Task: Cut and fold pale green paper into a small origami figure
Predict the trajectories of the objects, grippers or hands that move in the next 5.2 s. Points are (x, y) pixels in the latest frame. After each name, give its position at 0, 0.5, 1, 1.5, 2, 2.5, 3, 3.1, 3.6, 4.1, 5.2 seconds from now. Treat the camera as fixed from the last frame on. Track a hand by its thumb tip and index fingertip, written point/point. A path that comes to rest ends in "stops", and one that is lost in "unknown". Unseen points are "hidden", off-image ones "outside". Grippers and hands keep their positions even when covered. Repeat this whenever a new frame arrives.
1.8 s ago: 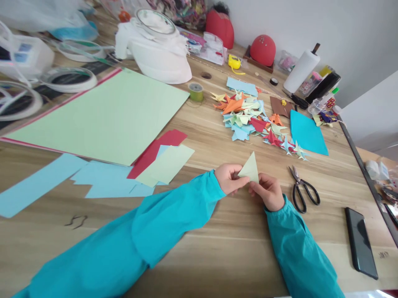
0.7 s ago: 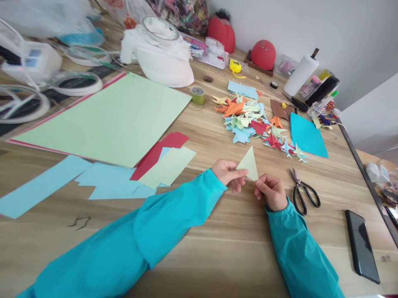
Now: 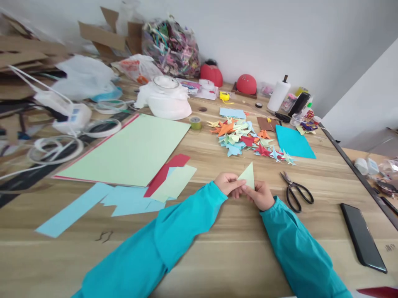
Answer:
small folded pale green paper: (248, 176) (246, 174) (250, 180) (252, 197) (249, 183) (244, 177) (245, 179) stops
left hand: (249, 182)/(241, 190) (243, 173)/(238, 181) (247, 178)/(242, 190) (252, 190)/(242, 202) (246, 178)/(244, 189) (247, 185)/(243, 180) (249, 186)/(244, 179) (249, 187)/(244, 180) (250, 186)/(245, 180) (248, 184)/(245, 180) (246, 182)/(245, 172)
right hand: (242, 186)/(244, 195) (247, 183)/(250, 197) (253, 179)/(248, 187) (254, 177)/(250, 188) (252, 180)/(245, 186) (247, 177)/(241, 183) (247, 176)/(245, 179) (247, 177)/(245, 179) (248, 175)/(245, 180) (249, 175)/(245, 180) (252, 176)/(248, 174)

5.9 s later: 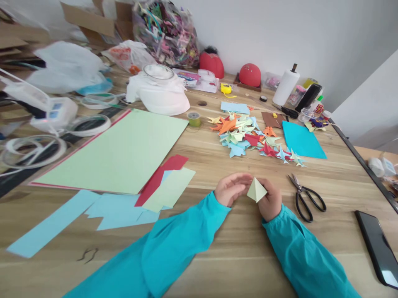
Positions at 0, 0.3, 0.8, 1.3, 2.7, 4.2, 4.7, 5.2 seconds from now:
small folded pale green paper: (256, 190) (255, 196) (255, 197) (249, 191) (248, 188) (252, 197) (251, 195) (250, 194)
left hand: (249, 187)/(250, 176) (253, 187)/(254, 183) (255, 190)/(254, 184) (247, 179)/(250, 178) (250, 184)/(250, 180) (255, 192)/(252, 194) stops
right hand: (255, 188)/(251, 182) (248, 191)/(254, 184) (245, 194)/(257, 186) (250, 188)/(254, 185) (252, 187)/(253, 192) (254, 184)/(254, 187) (253, 187)/(252, 188) (253, 188)/(253, 189)

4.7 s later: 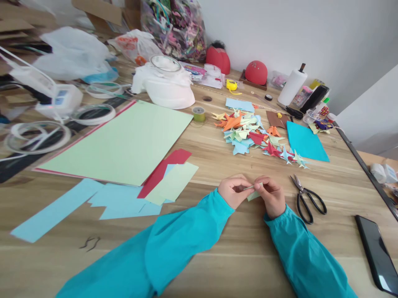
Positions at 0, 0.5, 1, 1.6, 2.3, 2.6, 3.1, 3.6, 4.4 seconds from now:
small folded pale green paper: (253, 194) (253, 193) (255, 191) (254, 185) (253, 177) (252, 177) (250, 183) (251, 185) (249, 180)
left hand: (257, 189)/(254, 190) (257, 189)/(254, 191) (256, 186)/(252, 188) (250, 184)/(255, 182) (246, 177)/(244, 168) (252, 178)/(244, 170) (252, 180)/(245, 174) (251, 177)/(247, 178) (247, 173)/(244, 174)
right hand: (256, 186)/(255, 187) (256, 187)/(256, 187) (259, 183)/(259, 186) (258, 187)/(259, 177) (260, 180)/(257, 186) (257, 181)/(256, 186) stops

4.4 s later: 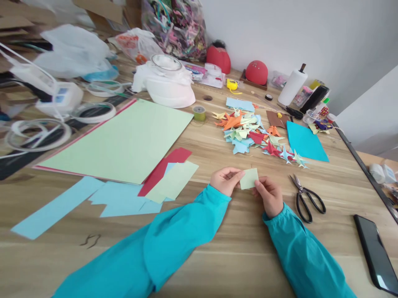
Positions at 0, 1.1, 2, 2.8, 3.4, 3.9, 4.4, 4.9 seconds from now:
small folded pale green paper: (249, 179) (249, 204) (253, 200) (253, 186) (247, 193) (244, 191) (249, 180) (248, 177)
left hand: (247, 172)/(244, 174) (252, 191)/(245, 196) (256, 192)/(251, 193) (254, 184)/(253, 184) (254, 185)/(253, 183) (250, 179)/(247, 182) (248, 173)/(247, 166) (248, 174)/(248, 166)
right hand: (257, 181)/(253, 186) (253, 188)/(258, 199) (259, 185)/(261, 196) (258, 182)/(255, 183) (251, 187)/(248, 189) (252, 186)/(249, 192) (261, 178)/(258, 185) (254, 185)/(253, 192)

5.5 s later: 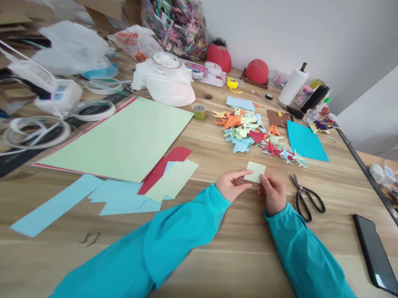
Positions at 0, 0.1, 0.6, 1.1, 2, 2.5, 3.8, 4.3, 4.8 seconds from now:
left hand: (254, 186)/(254, 172) (254, 185)/(253, 171) (252, 184)/(251, 174) (254, 187)/(251, 175) (249, 181)/(250, 175) (249, 182)/(250, 178) (252, 183)/(251, 177) (253, 184)/(251, 185) (253, 185)/(246, 187)
right hand: (262, 177)/(257, 179) (262, 177)/(257, 179) (263, 177)/(258, 177) (262, 178)/(260, 170) (254, 185)/(254, 182) (253, 184)/(253, 181) (258, 179)/(260, 180) stops

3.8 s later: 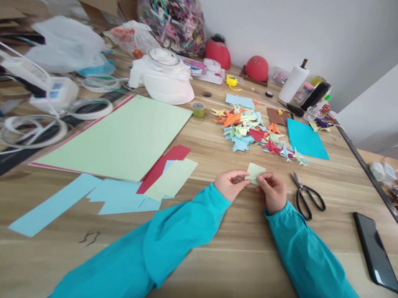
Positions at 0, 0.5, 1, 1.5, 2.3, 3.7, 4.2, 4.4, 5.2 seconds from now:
left hand: (252, 182)/(251, 175) (253, 183)/(251, 183) (253, 183)/(246, 185) (253, 182)/(246, 187) (253, 184)/(241, 185) (256, 187)/(243, 182) (256, 186)/(245, 181) (255, 189)/(246, 180) (255, 184)/(243, 181)
right hand: (258, 178)/(260, 179) (259, 177)/(262, 179) (258, 178)/(261, 179) (258, 177)/(260, 180) (257, 178)/(260, 180) (260, 177)/(265, 176) (261, 176)/(267, 174) stops

